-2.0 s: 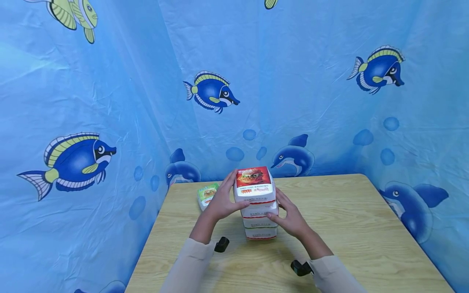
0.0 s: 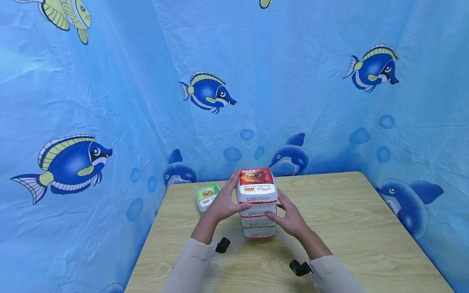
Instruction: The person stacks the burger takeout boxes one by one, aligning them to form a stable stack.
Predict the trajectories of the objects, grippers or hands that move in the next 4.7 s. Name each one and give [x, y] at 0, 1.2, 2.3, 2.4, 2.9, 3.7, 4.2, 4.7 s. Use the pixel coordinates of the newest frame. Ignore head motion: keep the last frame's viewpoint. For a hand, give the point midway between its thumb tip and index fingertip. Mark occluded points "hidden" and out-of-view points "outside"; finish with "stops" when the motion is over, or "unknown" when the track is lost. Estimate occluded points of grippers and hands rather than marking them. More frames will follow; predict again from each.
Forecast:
left hand: [250, 186] [250, 188] [250, 190] [250, 190] [244, 193] [219, 197] [208, 193] [208, 196]

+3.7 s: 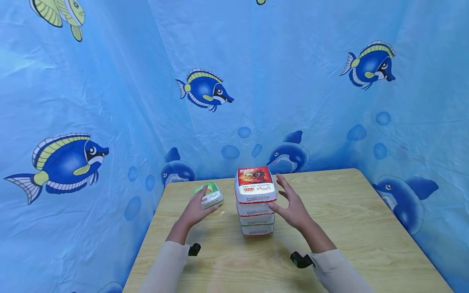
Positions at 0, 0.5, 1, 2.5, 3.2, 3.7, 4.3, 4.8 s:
green and white burger box: [209, 195] [208, 196] [208, 196] [216, 201] [207, 181] [212, 164] [230, 161] [242, 165]
left hand: [216, 195] [206, 192] [206, 195] [215, 203] [204, 182] [207, 165] [223, 159] [236, 163]

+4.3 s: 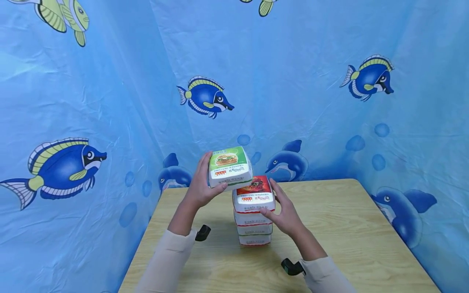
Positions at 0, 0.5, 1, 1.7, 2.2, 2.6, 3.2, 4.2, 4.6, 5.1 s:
green and white burger box: [230, 168] [243, 173] [249, 174] [252, 177] stops
left hand: [223, 166] [236, 171] [242, 174] [246, 177] [246, 176] [245, 176] [246, 178] [240, 183] [245, 196] [247, 197]

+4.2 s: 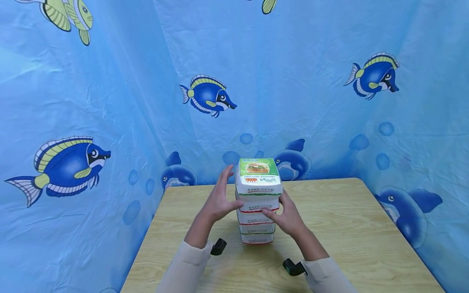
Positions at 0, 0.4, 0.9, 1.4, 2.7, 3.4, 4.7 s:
left hand: [243, 182] [247, 195] [250, 196] [249, 196] [250, 199] [247, 199] [248, 208]

